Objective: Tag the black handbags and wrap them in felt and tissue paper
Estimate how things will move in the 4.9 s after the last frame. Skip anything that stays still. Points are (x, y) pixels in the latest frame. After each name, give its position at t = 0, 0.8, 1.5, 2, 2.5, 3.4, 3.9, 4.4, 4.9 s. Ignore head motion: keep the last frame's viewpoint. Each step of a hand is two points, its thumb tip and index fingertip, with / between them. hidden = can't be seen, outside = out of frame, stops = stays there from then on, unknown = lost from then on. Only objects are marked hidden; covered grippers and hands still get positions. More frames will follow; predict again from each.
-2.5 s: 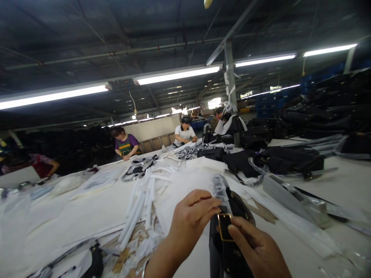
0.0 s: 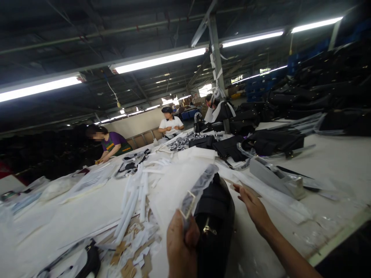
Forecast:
black handbag with gold clasp: (213, 224) (207, 253) (203, 243) stops
translucent tissue paper sheet: hidden hidden hidden hidden hidden hidden (189, 164) (204, 243) (208, 241)
left hand: (179, 211)/(190, 230) (169, 228)/(161, 217) (204, 277)/(213, 263) outside/(225, 270) unknown
right hand: (239, 187)/(233, 184) (241, 245)/(230, 220) (237, 258)/(216, 257) (222, 256)/(214, 251) (207, 245)/(215, 252) (208, 179)/(212, 183) (196, 169)/(198, 168) outside/(205, 245) (225, 277)/(205, 265)

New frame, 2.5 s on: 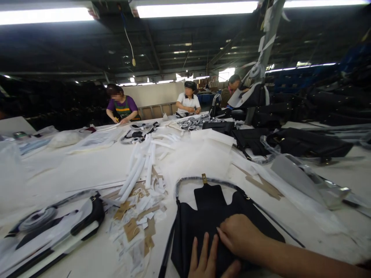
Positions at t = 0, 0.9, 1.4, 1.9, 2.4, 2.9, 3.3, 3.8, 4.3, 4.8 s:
translucent tissue paper sheet: hidden hidden (218, 141) (218, 227) (225, 227) (224, 228) (225, 231) (225, 229) (223, 231) (222, 230)
right hand: (219, 229)/(225, 237) (226, 165)/(229, 169) (228, 149)/(229, 148) (253, 277)/(221, 229) (242, 267)/(220, 249) (249, 274)/(229, 273) outside/(227, 271) (239, 236)/(226, 231) (240, 243)/(220, 233) (239, 243)/(219, 235)

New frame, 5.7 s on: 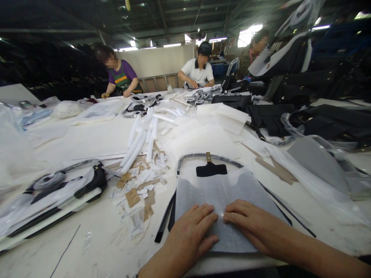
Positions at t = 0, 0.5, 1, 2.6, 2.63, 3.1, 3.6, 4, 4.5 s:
translucent tissue paper sheet: (222, 212) (222, 212) (223, 211) (222, 205) (223, 207) (222, 208) (219, 193) stops
left hand: (215, 240)/(219, 217) (216, 239)/(221, 218) (216, 236)/(221, 217) (215, 232)/(222, 212) (215, 232)/(222, 212) (208, 229)/(214, 204) (201, 205)/(205, 193) (209, 183)/(205, 176) (208, 178)/(207, 176)
right hand: (238, 225)/(220, 222) (239, 224)/(220, 220) (240, 230)/(220, 214) (234, 224)/(219, 203) (236, 225)/(221, 201) (231, 219)/(219, 198) (239, 199)/(225, 191) (229, 187)/(223, 178) (231, 177)/(224, 174)

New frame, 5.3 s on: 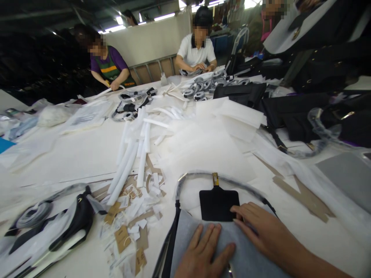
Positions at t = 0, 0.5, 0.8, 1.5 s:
black handbag with gold clasp: (226, 251) (233, 255) (231, 257) (231, 259)
translucent tissue paper sheet: (226, 253) (241, 271) stops
left hand: (228, 268)/(235, 244) outside/(236, 251) outside/(236, 252) outside
right hand: (239, 220)/(230, 211) (221, 193)/(213, 183) (232, 239)/(218, 225) outside/(227, 270)

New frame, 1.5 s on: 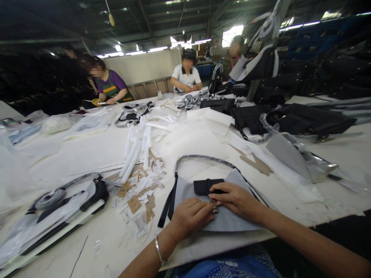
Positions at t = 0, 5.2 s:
left hand: (213, 218)/(215, 206) (212, 224)/(218, 213)
right hand: (217, 203)/(208, 197) (224, 165)/(215, 163)

